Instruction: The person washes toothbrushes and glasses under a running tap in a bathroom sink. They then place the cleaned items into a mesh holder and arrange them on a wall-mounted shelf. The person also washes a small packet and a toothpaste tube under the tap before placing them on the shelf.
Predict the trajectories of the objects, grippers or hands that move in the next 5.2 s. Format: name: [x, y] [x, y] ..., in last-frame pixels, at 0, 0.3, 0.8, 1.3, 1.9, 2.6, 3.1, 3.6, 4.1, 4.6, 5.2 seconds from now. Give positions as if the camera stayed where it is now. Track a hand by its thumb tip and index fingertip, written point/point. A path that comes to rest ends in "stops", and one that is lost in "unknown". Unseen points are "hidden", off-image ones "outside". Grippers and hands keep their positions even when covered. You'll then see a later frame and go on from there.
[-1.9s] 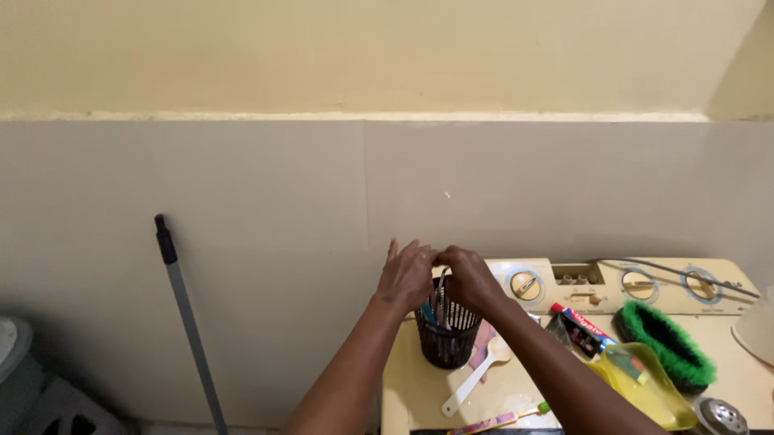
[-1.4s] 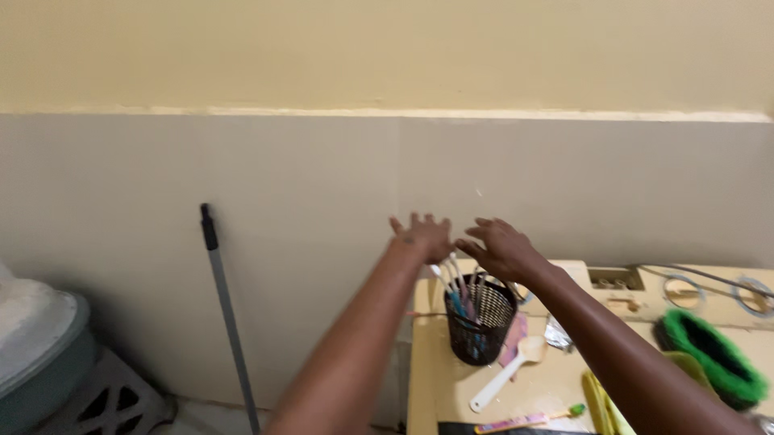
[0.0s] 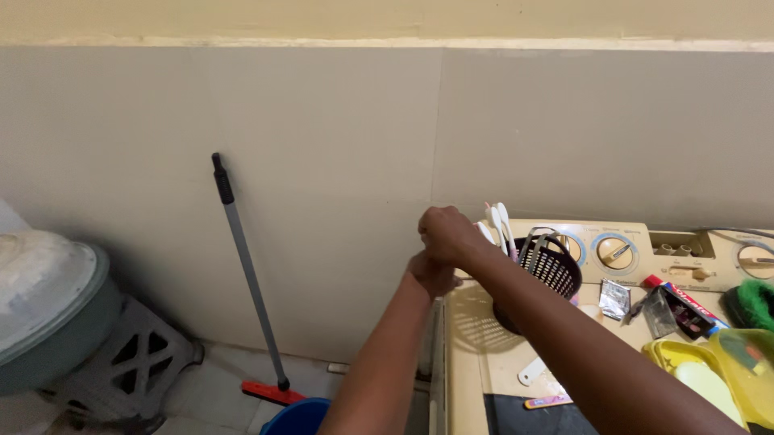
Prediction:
metal tongue cleaner with pink tips: hidden hidden hidden [435, 181] [470, 136] [582, 333] [576, 333] [339, 369] outside outside [613, 383]
left hand: [461, 286]/[460, 255] [491, 264]/[491, 244] [487, 249]/[490, 245] [429, 183]/[426, 182] [463, 155]/[452, 134] [562, 361]/[537, 340] [563, 334]/[557, 331] [333, 382]/[335, 370] outside outside [579, 381]/[583, 367]
right hand: [429, 239]/[426, 236] [436, 245]/[431, 238] [454, 228]/[456, 221] [448, 201]/[438, 179] [480, 140]/[471, 129] [574, 331]/[562, 330] [574, 322]/[567, 319] [345, 357]/[341, 354] outside outside [599, 366]/[600, 363]

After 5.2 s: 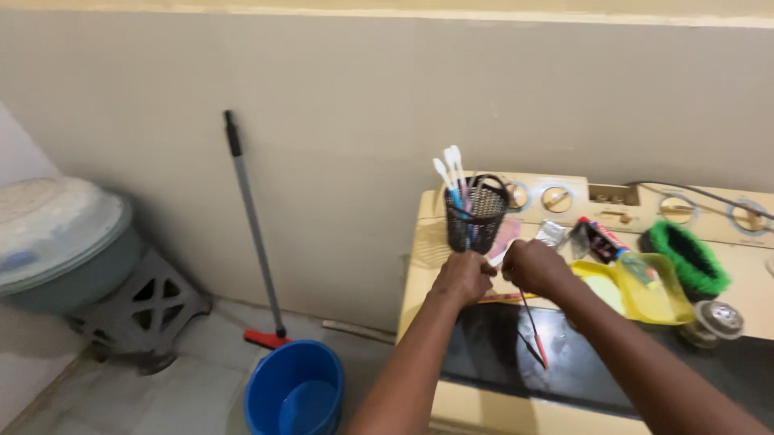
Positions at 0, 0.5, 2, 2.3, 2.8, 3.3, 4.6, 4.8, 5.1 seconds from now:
metal tongue cleaner with pink tips: [514, 285] [525, 321] outside outside hidden hidden hidden hidden hidden
yellow toothbrush with green bristles: [505, 297] [492, 296] outside outside hidden hidden hidden hidden hidden
left hand: [488, 282]/[493, 274] [490, 307]/[483, 296] outside outside unknown
right hand: [506, 275]/[509, 274] [507, 294]/[506, 288] outside outside unknown

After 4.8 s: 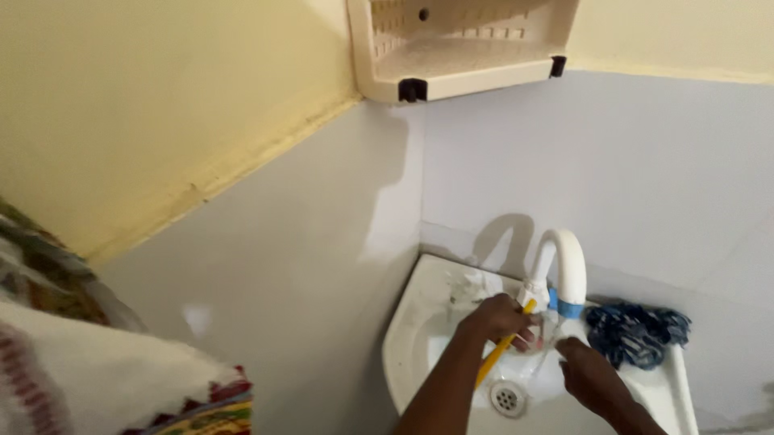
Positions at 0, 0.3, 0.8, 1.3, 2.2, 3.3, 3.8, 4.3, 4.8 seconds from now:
metal tongue cleaner with pink tips: [536, 332] [526, 352] [537, 335] [542, 357] [530, 324] [539, 343] [526, 329] [514, 307] [511, 310]
yellow toothbrush with green bristles: [503, 344] [513, 354] [510, 359] [507, 364] [535, 389] [558, 374] [542, 377] [527, 371] [509, 369]
left hand: [537, 322]/[529, 325] [540, 318]/[533, 325] [543, 299]/[533, 330] [542, 326]/[542, 338] [547, 344]/[520, 308] [530, 299]/[525, 330] [540, 330]/[506, 318] [535, 334]/[523, 337] [523, 330]/[520, 321]
right hand: [575, 326]/[573, 328] [569, 309]/[561, 295] [547, 317]/[547, 320] [551, 326]/[539, 317] [545, 328]/[533, 318] [531, 312]/[527, 308] [527, 319]/[527, 315] [528, 313]/[530, 312] [519, 313]/[523, 311]

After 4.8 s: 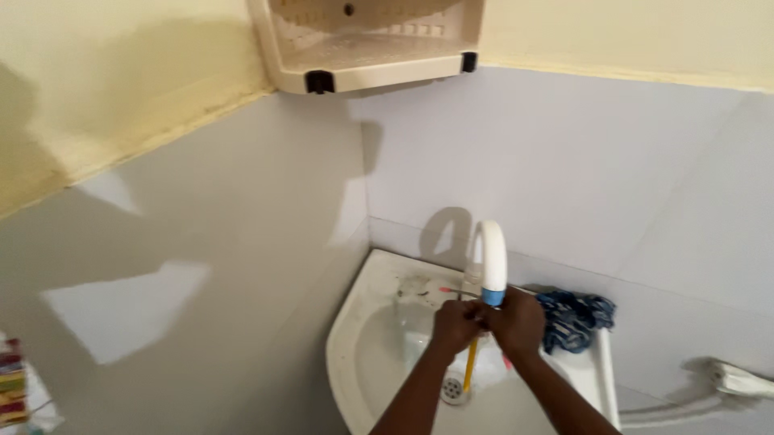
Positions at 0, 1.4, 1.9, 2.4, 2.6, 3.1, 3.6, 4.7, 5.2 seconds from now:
metal tongue cleaner with pink tips: [476, 302] [510, 348] [509, 365] [521, 367] [537, 387] outside hidden hidden hidden
yellow toothbrush with green bristles: [470, 360] [501, 347] [501, 358] [517, 360] [525, 378] outside hidden hidden hidden
left hand: [489, 323]/[487, 314] [520, 325]/[520, 323] [520, 335]/[520, 336] [536, 334]/[530, 335] [551, 356]/[541, 354] outside unknown
right hand: [482, 304]/[486, 302] [531, 342]/[525, 336] [514, 352]/[510, 347] [532, 355]/[523, 352] [542, 371]/[533, 373] outside unknown

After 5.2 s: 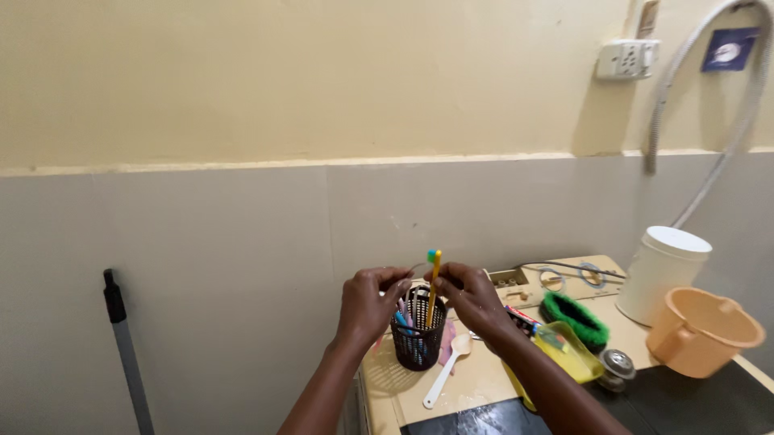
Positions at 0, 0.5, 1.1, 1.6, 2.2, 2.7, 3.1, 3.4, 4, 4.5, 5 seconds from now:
black mesh toothbrush holder: [417, 332] [417, 332] [417, 332] [404, 310] [398, 319] [399, 321] [398, 325] [399, 324] [404, 315] [390, 305] [271, 412]
metal tongue cleaner with pink tips: [417, 268] [395, 271] [390, 256] [393, 253] [382, 281] [388, 281] [389, 299] [393, 274] [394, 273] [370, 263] [219, 345]
yellow toothbrush with green bristles: [433, 290] [410, 259] [425, 279] [425, 279] [425, 279] [425, 279] [417, 282] [422, 281] [438, 272] [441, 271] [324, 433]
left hand: [409, 281]/[407, 271] [391, 269]/[391, 262] [394, 262]/[391, 255] [413, 302]/[388, 266] [383, 280]/[363, 262] [394, 309]/[369, 298] [388, 307]/[369, 306] [387, 304]/[372, 313] [389, 295]/[372, 306] [388, 297]/[356, 299] [269, 427]/[191, 394]
right hand: [436, 280]/[429, 278] [409, 265]/[406, 267] [406, 252]/[403, 254] [407, 235]/[402, 237] [397, 278]/[388, 270] [409, 274]/[389, 264] [400, 285]/[393, 286] [406, 293]/[395, 293] [418, 326]/[419, 319] [401, 315]/[393, 311] [288, 406]/[262, 396]

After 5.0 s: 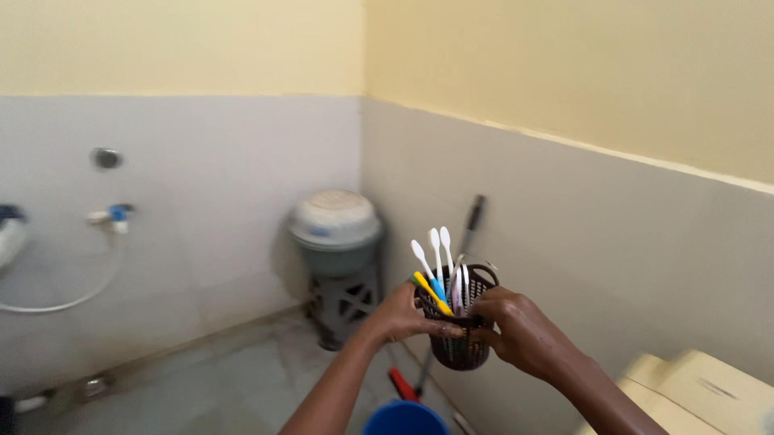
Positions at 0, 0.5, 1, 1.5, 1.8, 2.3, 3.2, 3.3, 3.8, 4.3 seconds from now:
black mesh toothbrush holder: [460, 324] [169, 270] outside outside outside outside outside outside outside outside
metal tongue cleaner with pink tips: [469, 266] [191, 216] outside outside outside outside outside outside outside outside
yellow toothbrush with green bristles: [434, 296] [80, 232] outside outside outside outside outside outside outside outside
left hand: [455, 336]/[441, 284] [177, 268]/[178, 225] outside outside outside outside outside outside outside outside
right hand: [475, 338]/[466, 315] [212, 278]/[214, 256] outside outside outside outside outside outside outside outside

